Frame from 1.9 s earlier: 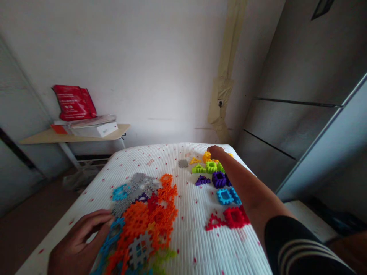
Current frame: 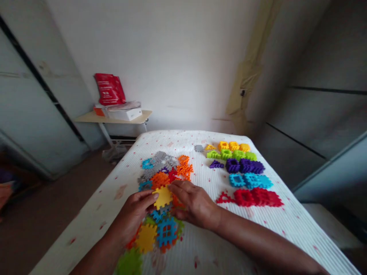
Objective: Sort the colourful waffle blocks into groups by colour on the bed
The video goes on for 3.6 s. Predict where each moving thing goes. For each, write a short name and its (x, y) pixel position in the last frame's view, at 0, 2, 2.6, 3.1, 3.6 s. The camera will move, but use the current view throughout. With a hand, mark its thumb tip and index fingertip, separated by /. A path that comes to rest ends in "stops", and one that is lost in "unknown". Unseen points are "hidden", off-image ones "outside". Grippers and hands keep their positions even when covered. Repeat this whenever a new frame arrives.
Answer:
yellow solid waffle block: (163, 196) (244, 147) stops
yellow solid waffle block: (146, 238) (146, 238) (146, 238) (149, 233) (154, 217)
left hand: (159, 194)/(158, 195) (125, 196)/(125, 195) (139, 238)/(142, 228) (150, 235)/(152, 225) (147, 203)/(152, 194)
right hand: (174, 212)/(169, 189) (243, 141)/(241, 133) (199, 223)/(194, 224) (198, 222)/(199, 224) (199, 221)/(196, 219)

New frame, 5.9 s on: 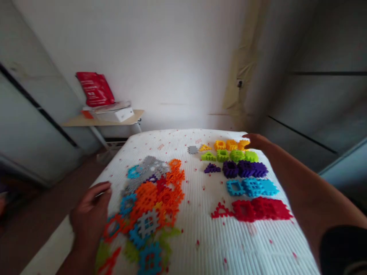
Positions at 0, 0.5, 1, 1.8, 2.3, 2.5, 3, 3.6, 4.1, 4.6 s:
blue four-pane waffle block: (135, 235) (135, 235) (138, 230) (160, 209) (152, 229) (156, 222) (146, 216) (147, 230) (156, 242) (166, 233)
grey four-pane waffle block: (148, 223) (148, 223) (150, 225) (172, 220) (169, 235) stops
left hand: (111, 192)/(107, 185) (99, 203)/(102, 199) (137, 240)/(146, 214) (149, 206)/(161, 201) (142, 220)/(147, 211) (153, 227)/(153, 218) (140, 218)/(142, 213) (130, 232)/(146, 227) (143, 237)/(157, 233) (154, 226)/(159, 211)
right hand: (244, 144)/(244, 138) (209, 213)/(199, 209) (192, 236)/(190, 235) (193, 233)/(189, 232) (193, 229)/(191, 229) (195, 228)/(193, 230) (195, 227)/(195, 228) (196, 226)/(192, 227) (153, 270)/(157, 230) (171, 249)/(166, 223)

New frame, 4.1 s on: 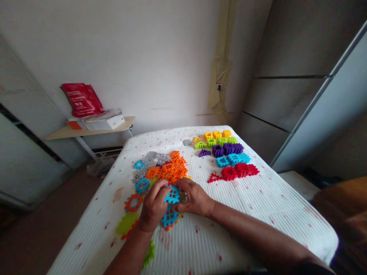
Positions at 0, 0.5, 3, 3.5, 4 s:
blue four-pane waffle block: (172, 195) (178, 191) (234, 158) stops
blue square frame waffle block: (139, 164) (139, 164) (139, 164) (139, 163) (158, 174)
left hand: (163, 194)/(172, 190) (169, 188)/(169, 180) (130, 167)/(130, 165) (140, 160)/(136, 163) (160, 175)/(158, 177)
right hand: (174, 210)/(172, 188) (182, 201)/(177, 184) (214, 173)/(208, 171) (199, 196)/(201, 201) (201, 196)/(202, 200)

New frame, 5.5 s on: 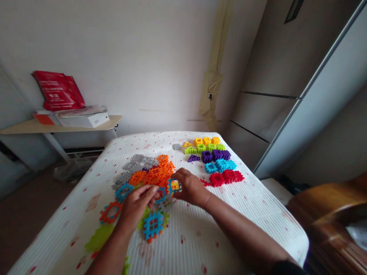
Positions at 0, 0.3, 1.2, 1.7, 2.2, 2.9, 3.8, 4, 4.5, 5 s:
blue square frame waffle block: (175, 186) (208, 161) (209, 167) (210, 167) (210, 167) (210, 167) (210, 167) (210, 167) (210, 167) hidden
blue square frame waffle block: (160, 196) (158, 195) (158, 196) (156, 198) (160, 197) (160, 200) (167, 200) (166, 204) (180, 186) (209, 165)
left hand: (157, 188)/(157, 192) (148, 187)/(147, 188) (156, 198)/(156, 191) (150, 197)/(151, 196) (143, 197)/(151, 196) (151, 205)/(157, 195) (160, 198)/(158, 185) (162, 199)/(159, 187) (161, 194)/(158, 185) (158, 192)/(156, 188)
right hand: (177, 192)/(173, 178) (213, 166)/(207, 158) (212, 166)/(205, 159) (187, 196)/(187, 202) (186, 195)/(185, 200) (186, 195)/(185, 199) (173, 209)/(170, 191) (168, 211)/(163, 195) (185, 191)/(177, 178) (215, 166)/(207, 161)

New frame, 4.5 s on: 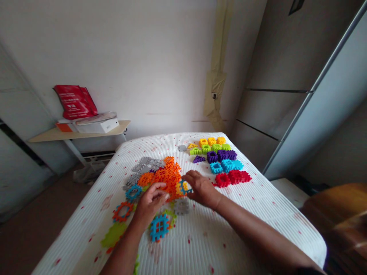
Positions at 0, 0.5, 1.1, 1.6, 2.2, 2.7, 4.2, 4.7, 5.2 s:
blue square frame waffle block: (185, 186) (214, 166) stops
yellow four-pane waffle block: (181, 190) (181, 190) (181, 190) (184, 189) (181, 193) (181, 194) (214, 134) (210, 140) (212, 141)
left hand: (168, 194)/(165, 186) (164, 192)/(163, 188) (176, 194)/(180, 193) (178, 192)/(182, 196) (173, 187)/(174, 192) (173, 195)/(177, 197) unknown
right hand: (191, 191)/(183, 179) (221, 166)/(212, 162) (212, 175)/(203, 167) (205, 201)/(203, 199) (204, 201)/(202, 199) (204, 200)/(203, 199) (216, 138)/(213, 131) (211, 139)/(211, 137) (211, 134)/(207, 131)

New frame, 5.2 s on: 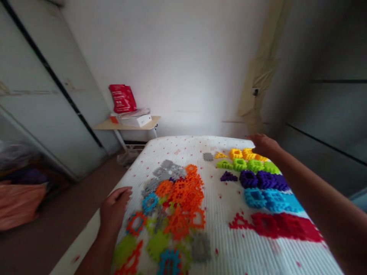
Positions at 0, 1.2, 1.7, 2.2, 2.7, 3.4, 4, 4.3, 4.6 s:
orange waffle block: (165, 189) (165, 189) (165, 189) (165, 189) (168, 187) (166, 192) (186, 228) (192, 234) (193, 238)
left hand: (128, 192)/(128, 190) (136, 208)/(138, 198) (136, 211)/(141, 202) (138, 209)/(142, 202) (166, 191)/(167, 187) (162, 193)/(165, 189) (186, 231)/(181, 220) (190, 236)/(187, 223) (195, 242)/(188, 214)
right hand: (249, 146)/(244, 141) (223, 249)/(221, 251) (222, 247)/(222, 251) (222, 247)/(221, 251) (223, 246)/(224, 254) (221, 244)/(222, 250) (223, 247)/(220, 246) (206, 260)/(201, 228) (197, 259)/(192, 229)

